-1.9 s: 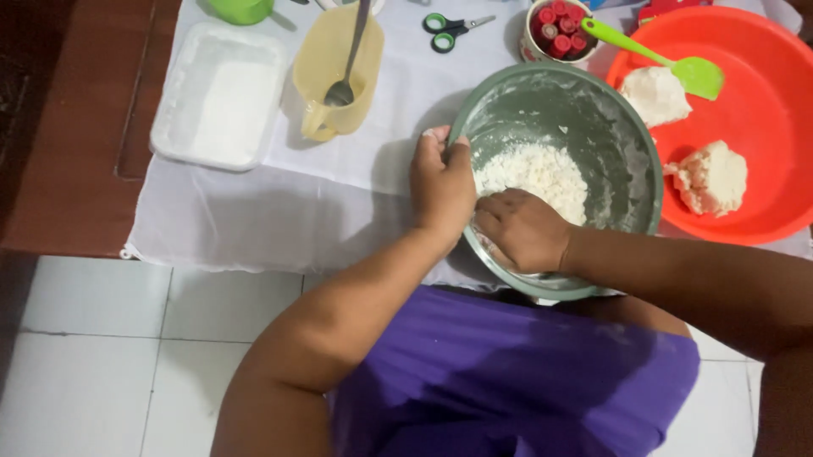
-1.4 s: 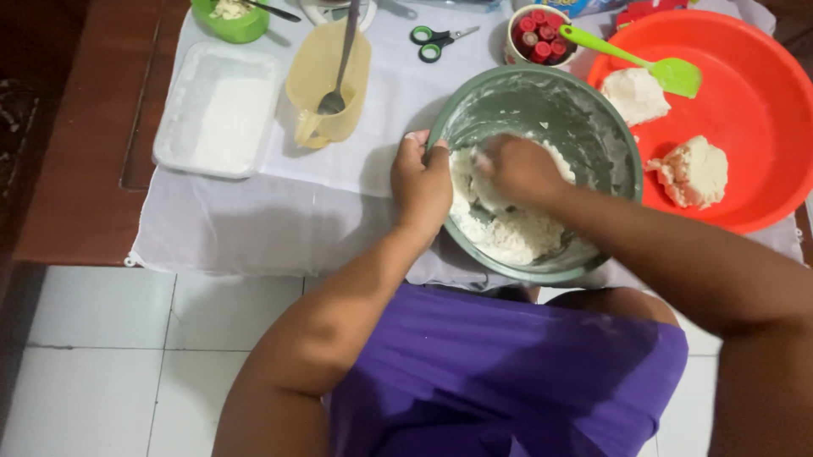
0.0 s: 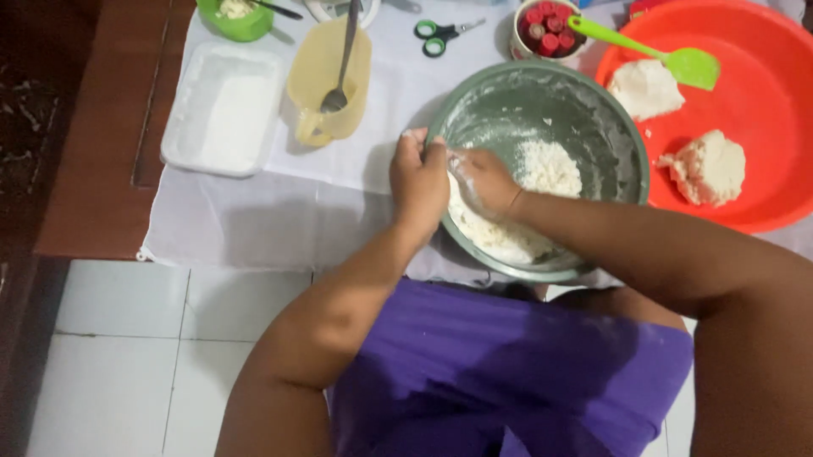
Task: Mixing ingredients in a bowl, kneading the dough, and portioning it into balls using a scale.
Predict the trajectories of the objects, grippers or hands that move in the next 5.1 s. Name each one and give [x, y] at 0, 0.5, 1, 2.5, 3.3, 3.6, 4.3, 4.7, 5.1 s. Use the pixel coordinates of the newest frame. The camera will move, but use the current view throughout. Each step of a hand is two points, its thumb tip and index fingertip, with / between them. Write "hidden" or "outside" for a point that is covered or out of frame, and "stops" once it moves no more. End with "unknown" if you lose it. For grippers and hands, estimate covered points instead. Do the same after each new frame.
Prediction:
green mixing bowl: [536, 171] [532, 170] [542, 169] [532, 168] [536, 163] [558, 163] stops
crumbly white dough: [513, 209] [527, 192] [529, 196] [521, 194] [512, 201] [517, 195] stops
yellow measuring jug with spoon: [328, 79] [328, 79] [328, 79] [328, 79] [328, 79] [328, 79] [337, 61] [314, 40] [85, 18]
left hand: [438, 141]/[433, 134] [438, 137]/[433, 132] [444, 135]/[438, 131] [434, 135]/[430, 131] [436, 128]/[429, 123] [440, 118]/[420, 95] [326, 101]/[323, 104] [285, 99]/[299, 104] [22, 95]/[70, 103]
right hand: [454, 166]/[441, 164] [461, 227]/[461, 216] [449, 195]/[462, 194] [475, 228]/[464, 219] [478, 173]/[484, 170] [529, 164]/[550, 172] [539, 185]/[532, 157] [538, 194]/[529, 168] [528, 190]/[524, 159]

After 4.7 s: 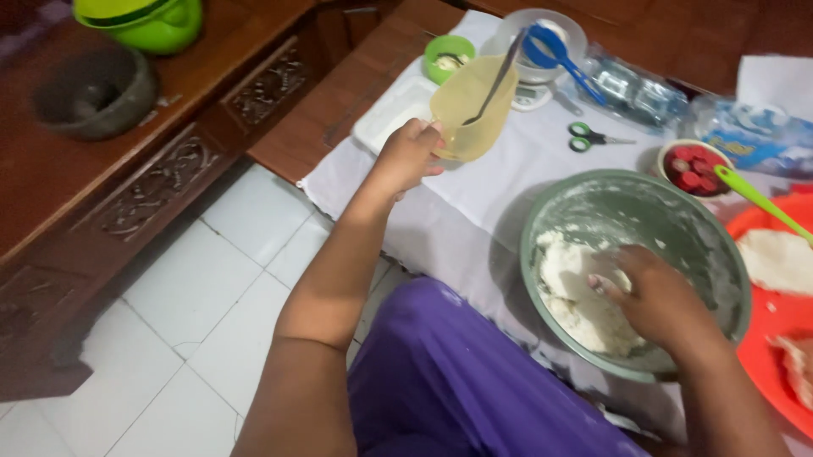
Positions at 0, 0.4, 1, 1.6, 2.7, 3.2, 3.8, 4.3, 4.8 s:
yellow measuring jug with spoon: [473, 107] [352, 51] [339, 67] [333, 73] stops
small blue strainer: [554, 55] [554, 55] [554, 55] [554, 55] outside [648, 76] [656, 82] [647, 84] [647, 84]
clear round plastic bowl: [540, 46] [540, 46] [540, 46] [540, 46] [540, 46] [540, 46] [540, 46] [541, 31] [552, 11]
roll of tape: hidden hidden hidden hidden [550, 23] [550, 23] [550, 23] [555, 19] [564, 2]
small stapler and green staple box: hidden hidden hidden hidden [525, 43] [525, 43] [525, 43] [526, 31] [527, 17]
left hand: [436, 127]/[442, 137] [310, 71]/[324, 86] [300, 78]/[311, 81] [382, 42]/[372, 32] [593, 60]/[601, 46] [619, 82]/[623, 73] [631, 83]/[616, 67] [557, 56]/[561, 30] [544, 55]/[546, 61]
right hand: [597, 285]/[599, 263] [592, 285]/[600, 260] [599, 287]/[600, 253] [619, 266]/[610, 266] [600, 291]/[605, 251] stops

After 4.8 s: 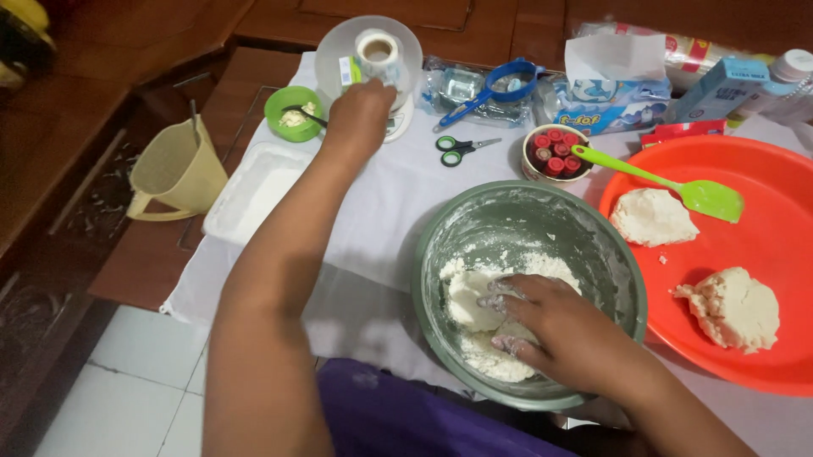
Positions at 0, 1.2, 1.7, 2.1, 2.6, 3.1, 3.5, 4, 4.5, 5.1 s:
clear round plastic bowl: [368, 63] [353, 237] stops
roll of tape: [377, 51] [379, 221] [379, 204] [419, 134] [491, 145] [499, 158] [491, 152] stops
small stapler and green staple box: [351, 72] [363, 261] [363, 261] [363, 261] [363, 261] [363, 261] [364, 259] [365, 255] [367, 241] [457, 180]
left hand: [382, 104]/[386, 108] [392, 237]/[370, 198] [388, 226]/[369, 202] [424, 158]/[407, 117] [475, 163]/[491, 136] [495, 174]/[497, 148] [486, 158]/[494, 123] [344, 270]/[363, 225] [353, 260]/[353, 240] [444, 195]/[444, 181]

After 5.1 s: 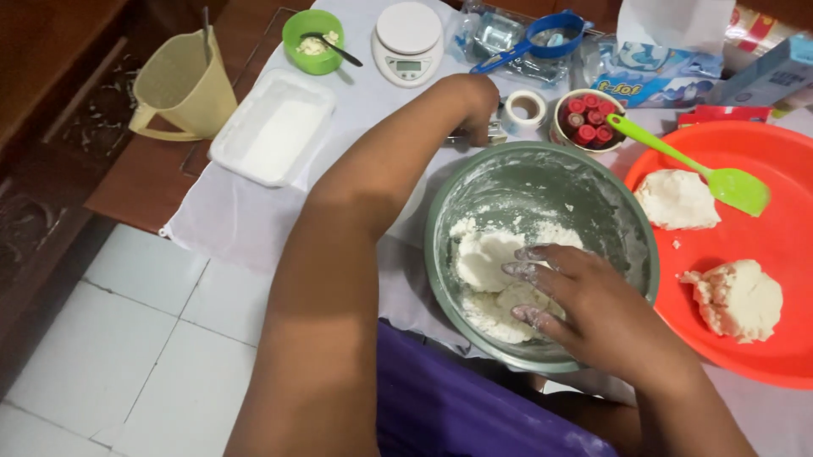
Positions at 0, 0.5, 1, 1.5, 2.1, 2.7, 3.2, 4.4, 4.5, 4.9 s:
small stapler and green staple box: [489, 132] [491, 114] [469, 107] stops
white digital kitchen scale: [408, 43] [408, 43] [415, 30] [413, 28] [442, 10] [514, 202] [512, 221] [526, 218] [529, 212] [532, 222]
small black battery: hidden hidden hidden hidden outside [572, 175] [571, 226] [586, 220] [589, 222] hidden
left hand: [471, 147]/[473, 132] [461, 120]/[474, 103] [438, 25]/outside [436, 34]/outside outside [493, 198]/[508, 137] [507, 146]/[547, 188] [521, 273]/[531, 173] [514, 180]/[541, 176] [522, 153]/[567, 187]
right hand: [536, 319]/[518, 271] [540, 321]/[521, 269] [539, 315]/[526, 266] [539, 316]/[529, 272] [555, 295]/[550, 253] [609, 228]/[621, 214] [574, 230]/[595, 203] [589, 224]/[604, 209] [591, 225]/[605, 209] [660, 198]/[649, 181]

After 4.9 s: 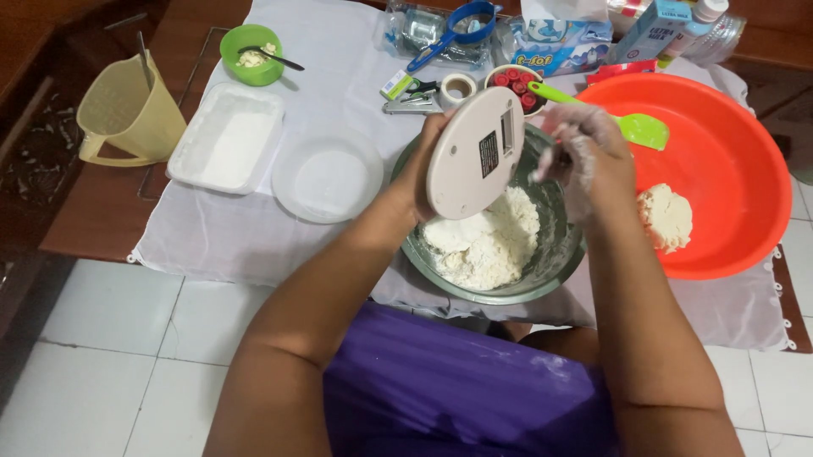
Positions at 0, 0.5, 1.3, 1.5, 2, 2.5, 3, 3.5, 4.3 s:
white digital kitchen scale: [474, 152] [488, 161] [495, 154] [495, 153] [489, 155] [498, 164] [504, 167] [499, 171] [485, 166]
small black battery: hidden hidden hidden hidden [534, 121] hidden hidden hidden [523, 139]
left hand: [456, 102]/[497, 130] [469, 116]/[494, 145] [464, 105]/[513, 130] [457, 108]/[498, 130] [462, 109]/[502, 131] [482, 117]/[511, 139] [472, 125]/[508, 149] [465, 140]/[514, 141] [469, 142]/[471, 136]
right hand: [566, 123]/[556, 112] [519, 144]/[525, 131] [523, 134]/[529, 130] [522, 134]/[525, 135] [531, 130]/[530, 137] [526, 141]/[542, 122] [537, 128]/[541, 125] [529, 137]/[555, 113] [526, 158]/[545, 127]

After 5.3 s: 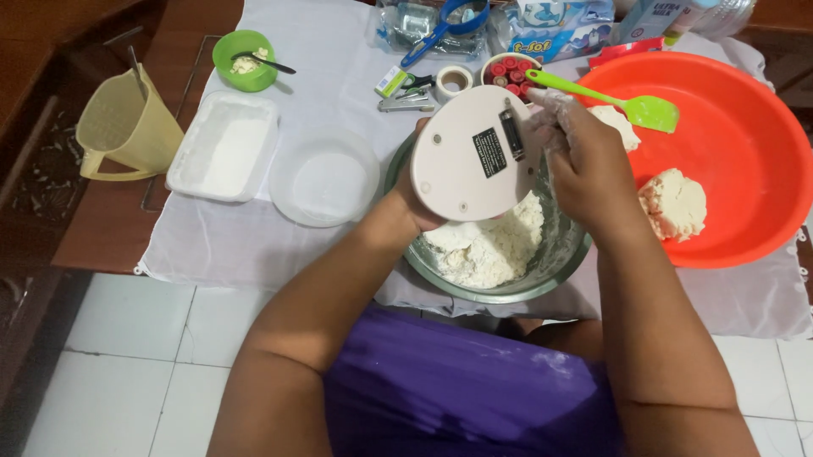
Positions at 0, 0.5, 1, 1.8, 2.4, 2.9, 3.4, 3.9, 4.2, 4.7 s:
clear round plastic bowl: [324, 176] [324, 176] [324, 176] [324, 176] [324, 176] [324, 176] [324, 176] [331, 182] [332, 175] [361, 70]
white digital kitchen scale: [476, 154] [473, 149] [469, 140] [474, 145] [472, 152] [472, 152] [422, 123] [230, 207] [253, 220] [320, 192]
small black battery: [512, 135] [512, 121] [504, 115] [513, 127] [513, 129] [513, 128] hidden hidden hidden hidden
left hand: [423, 120]/[482, 126] [373, 159]/[421, 166] [364, 164]/[411, 173] [364, 162]/[407, 178] [427, 107]/[484, 136] [474, 184]/[463, 122] [445, 150]/[383, 46] [274, 212]/[166, 151] [289, 230]/[203, 162] [351, 199]/[296, 146]
right hand: [547, 135]/[528, 103] [509, 136]/[510, 113] [513, 136]/[512, 116] [526, 158]/[541, 101] [508, 160]/[520, 124] [504, 154]/[520, 116] [529, 110]/[520, 108] [357, 151]/[382, 130] [356, 144]/[366, 137] [430, 28]/[431, 20]

